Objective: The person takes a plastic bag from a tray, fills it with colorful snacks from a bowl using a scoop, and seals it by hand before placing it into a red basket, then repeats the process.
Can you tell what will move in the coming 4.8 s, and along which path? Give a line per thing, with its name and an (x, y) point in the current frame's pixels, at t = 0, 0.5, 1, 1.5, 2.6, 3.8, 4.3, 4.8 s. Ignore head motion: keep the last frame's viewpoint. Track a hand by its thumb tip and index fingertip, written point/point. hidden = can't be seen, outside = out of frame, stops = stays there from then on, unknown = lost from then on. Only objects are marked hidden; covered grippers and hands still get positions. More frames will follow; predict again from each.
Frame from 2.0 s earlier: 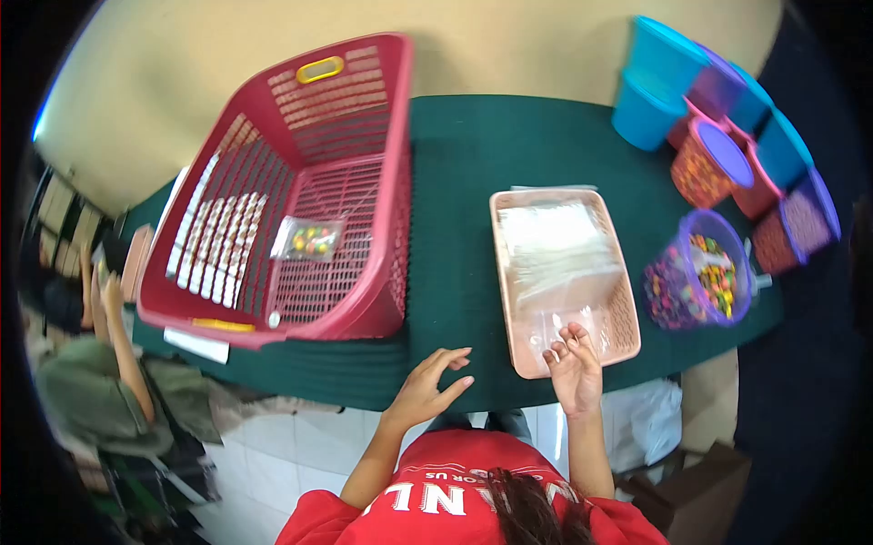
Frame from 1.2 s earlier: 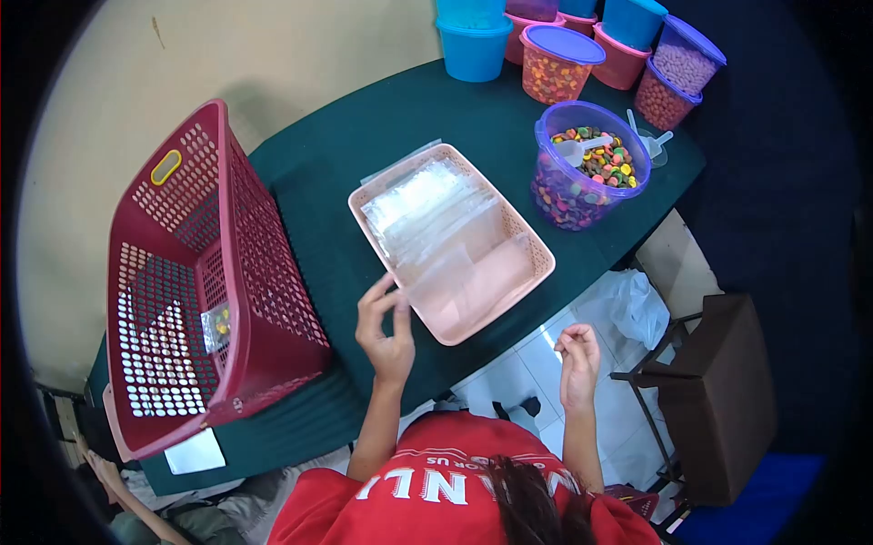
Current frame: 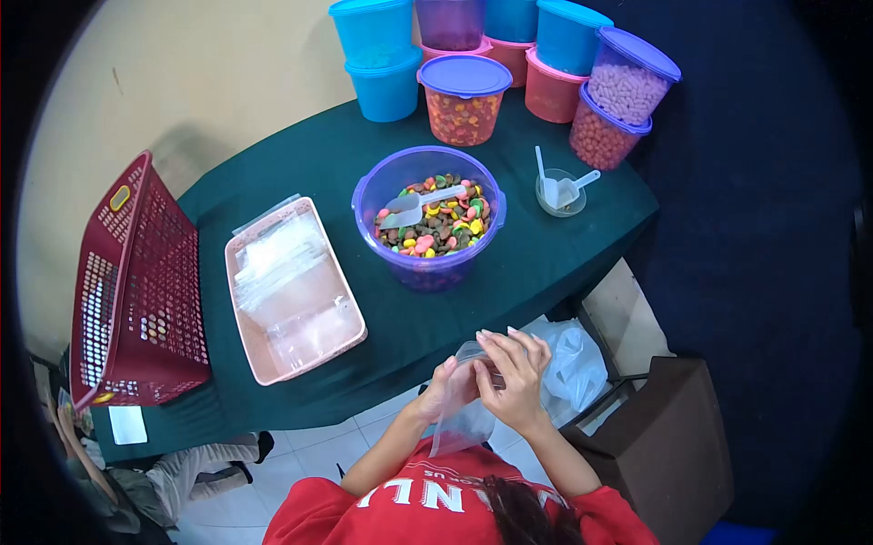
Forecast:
clear plastic zip bag: (464, 402) (427, 342) (361, 368) (382, 328) (420, 285) (402, 284) (356, 235) (388, 232)
translucent plastic scoop: (416, 206) (416, 206) (416, 206) (416, 206) (418, 213) (420, 232) (415, 172) (392, 200)
left hand: (451, 353)/(504, 355) (448, 351)/(442, 313) (379, 387)/(385, 342) (406, 365)/(393, 312) (434, 279)/(372, 271) (387, 283)/(387, 247) (398, 250)/(343, 209) (427, 239)/(369, 189)
right hand: (480, 368)/(480, 341) (440, 323)/(442, 313) (379, 371)/(376, 367) (410, 304)/(404, 292) (429, 187)/(411, 194) (446, 222)/(427, 216) (452, 166)/(435, 160) (422, 192)/(410, 178)

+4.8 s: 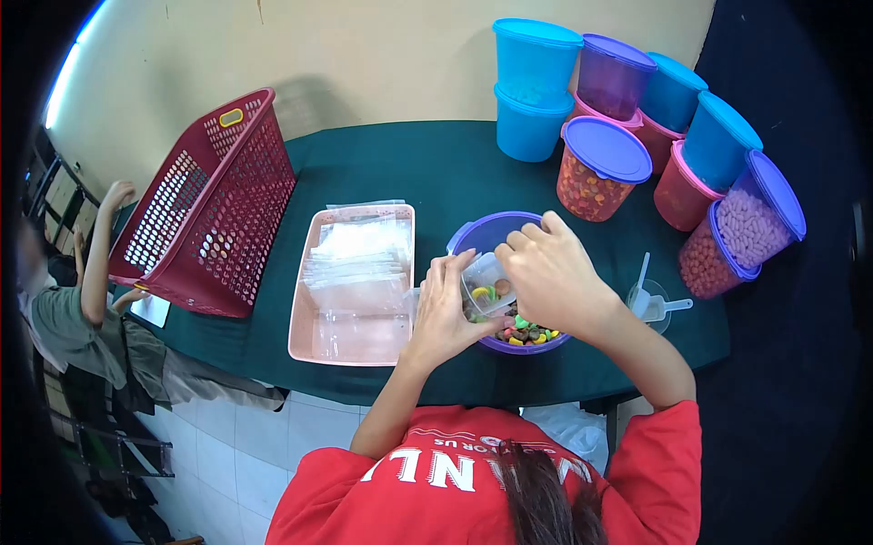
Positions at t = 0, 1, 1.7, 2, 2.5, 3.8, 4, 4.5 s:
clear plastic zip bag: (471, 300) (344, 363) (354, 444) (363, 419) (441, 345) (508, 311) (502, 322) (428, 334)
translucent plastic scoop: (487, 278) (554, 244) (525, 247) (512, 265) (523, 293) (510, 289) (510, 296) (570, 261)
left hand: (504, 322)/(471, 250) (311, 352)/(314, 307) (282, 477)/(300, 404) (292, 441)/(331, 375) (368, 322)/(442, 300) (552, 327)/(498, 272) (539, 334)/(485, 283) (411, 323)/(413, 296)
right hand: (520, 281)/(515, 262) (584, 255)/(585, 235) (553, 249)/(541, 234) (541, 261)/(528, 248) (544, 289)/(543, 287) (535, 296)/(547, 264) (543, 275)/(544, 265) (591, 260)/(588, 237)

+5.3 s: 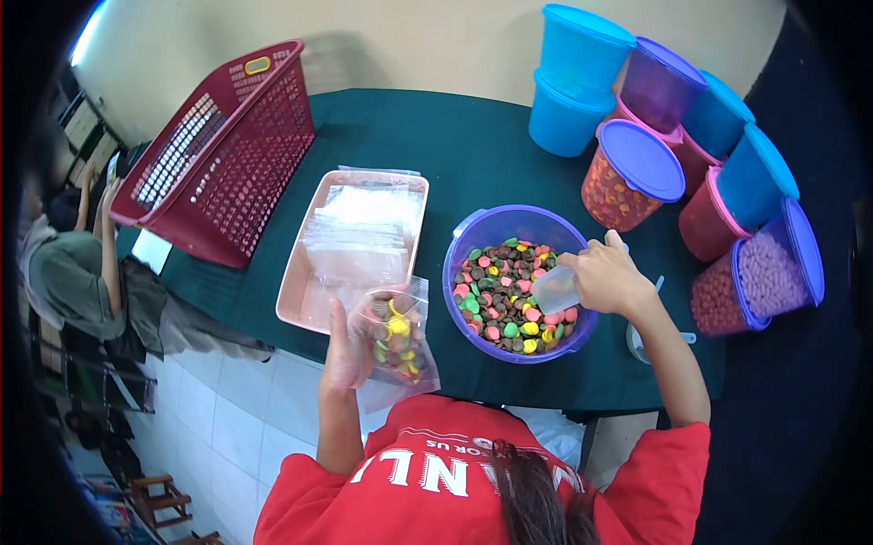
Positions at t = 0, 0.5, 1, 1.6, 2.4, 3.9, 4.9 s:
clear plastic zip bag: (396, 343) (406, 369) (461, 364) (488, 368) (506, 345) (509, 359) (497, 366)
translucent plastic scoop: (557, 287) (508, 299) (531, 270) (540, 329) (517, 283) stops
left hand: (318, 294)/(401, 291) (323, 346)/(402, 331) (412, 317)/(484, 330) (472, 348)/(517, 324) (473, 318)/(522, 309) (506, 321)/(505, 324) (493, 356)/(492, 347)
right hand: (583, 280)/(566, 264) (520, 289)/(506, 286) (552, 252)/(534, 246) (585, 316)/(560, 304) (576, 297)/(517, 279) (563, 339)/(562, 331) (518, 353)/(518, 346)

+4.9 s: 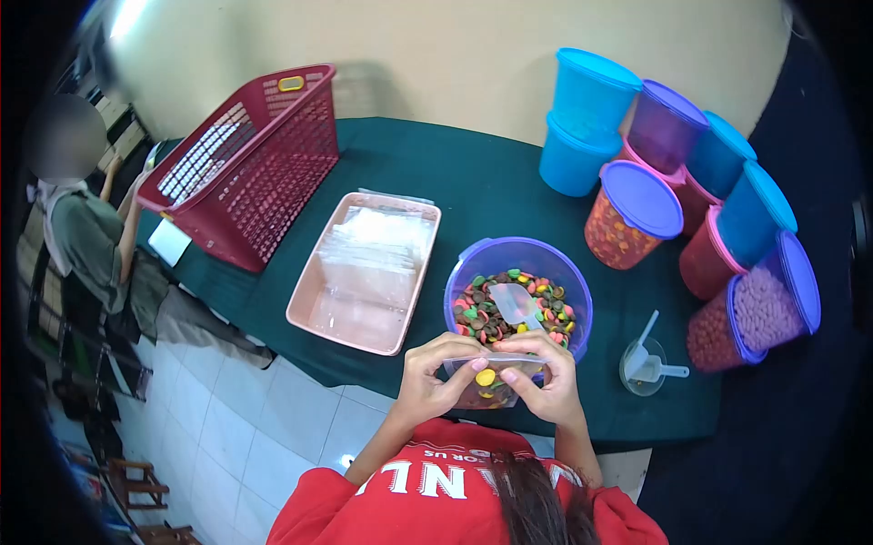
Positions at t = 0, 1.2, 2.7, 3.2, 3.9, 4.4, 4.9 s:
clear plastic zip bag: (488, 381) (399, 368) hidden (267, 217) stops
clear plastic zip bag: hidden hidden (354, 298) (338, 375) (509, 423) (530, 324) (561, 320)
left hand: (483, 363)/(483, 355) (329, 356)/(331, 350) (276, 346)/(266, 331) (331, 362)/(305, 319) (506, 423)/(509, 408) (586, 398)/(577, 357) (555, 398)/(560, 384)
right hand: (506, 361)/(506, 354) (373, 351)/(369, 345) (367, 312)/(368, 299) (385, 362)/(390, 355) (556, 409)/(545, 404) (576, 366)/(580, 360) (581, 361)/(584, 342)

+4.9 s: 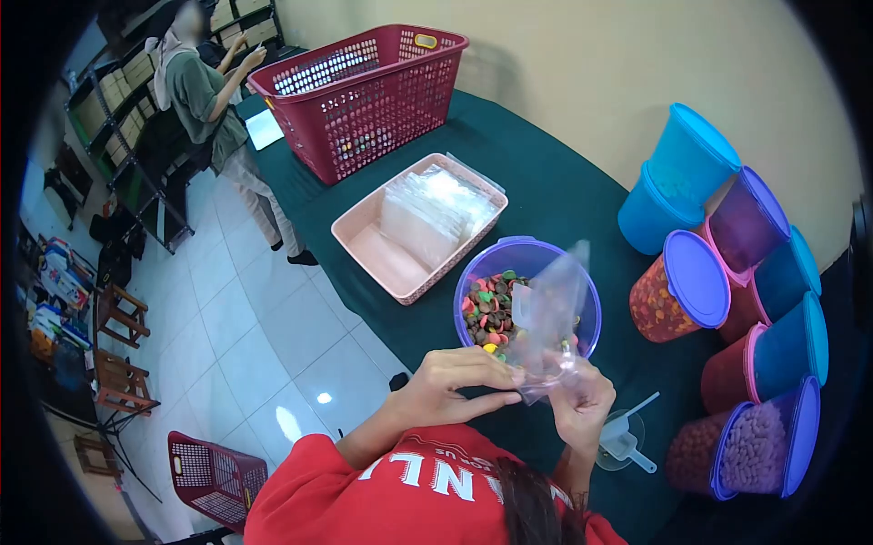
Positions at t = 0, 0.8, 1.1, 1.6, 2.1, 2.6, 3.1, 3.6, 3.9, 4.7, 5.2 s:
translucent plastic scoop: (527, 311) (527, 311) (527, 311) (527, 311) (527, 311) (530, 310) (541, 285) (516, 287) (520, 299) (508, 313) (512, 304)
clear plastic zip bag: (550, 324) (548, 321) (547, 324) (539, 324) (484, 346) (469, 361) (471, 366) (478, 366) (483, 362) (446, 319) (465, 295)
left hand: (505, 393)/(515, 379) (492, 288)/(495, 270) (492, 285)/(492, 274) (467, 288)/(470, 298) (515, 395)/(554, 322) (492, 391)/(496, 325) (492, 398)/(491, 323) (492, 396)/(493, 322) (489, 399)/(491, 324) (456, 359)/(461, 281) (465, 338)/(493, 266)
right hand: (551, 379)/(563, 359) (574, 379)/(585, 347) (580, 372)/(586, 342) (593, 356)/(595, 325) (545, 370)/(533, 345) (521, 339)/(538, 325) (559, 306)/(554, 285) (543, 296)/(526, 287) (550, 305)/(526, 299) (538, 324)/(530, 321) (544, 304)/(547, 306)

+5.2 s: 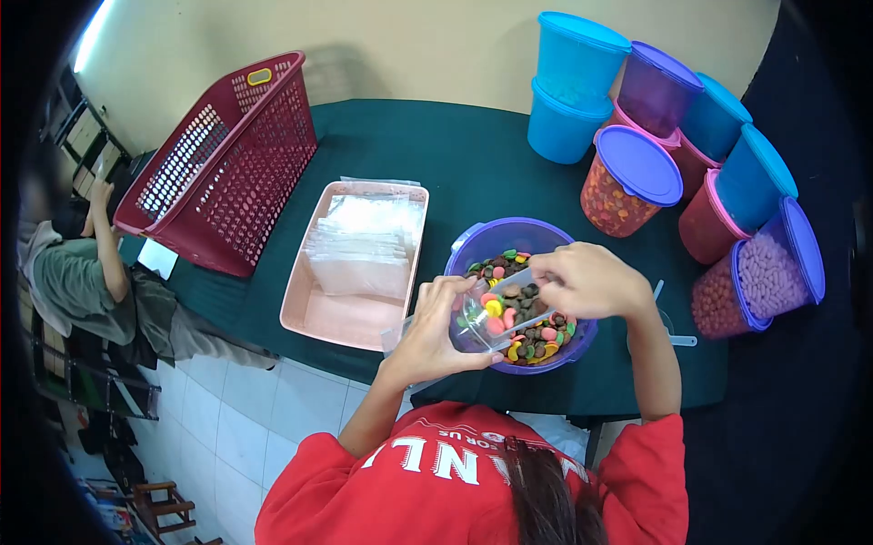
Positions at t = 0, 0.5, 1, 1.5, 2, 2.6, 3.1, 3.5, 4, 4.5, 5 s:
translucent plastic scoop: (513, 302) (519, 300) (528, 261) (499, 267) (491, 266) (509, 309) (530, 318) (521, 333) (533, 304) (494, 322) (566, 334)
clear plastic zip bag: (467, 324) (471, 326) (414, 336) (401, 356) (425, 346) (414, 334) (428, 353) (433, 371) (469, 344) (463, 338) (461, 340)
left hand: (492, 362)/(475, 280) (495, 352)/(488, 276) (411, 332)/(400, 274) (375, 362)/(370, 305) (364, 353)/(416, 296) (341, 320)/(415, 283) (362, 356)/(411, 300) (388, 389)/(395, 325) (495, 373)/(456, 321) (493, 365)/(468, 304) (479, 372)/(448, 310)
right hand: (550, 290)/(552, 289) (553, 317)/(557, 296) (558, 269)/(549, 236) (534, 274)/(518, 248) (527, 273)/(515, 255) (544, 315)/(536, 303) (565, 313)/(557, 306) (542, 311)/(548, 314) (556, 283)/(555, 290) (532, 315)/(542, 310) (574, 317)/(576, 317)

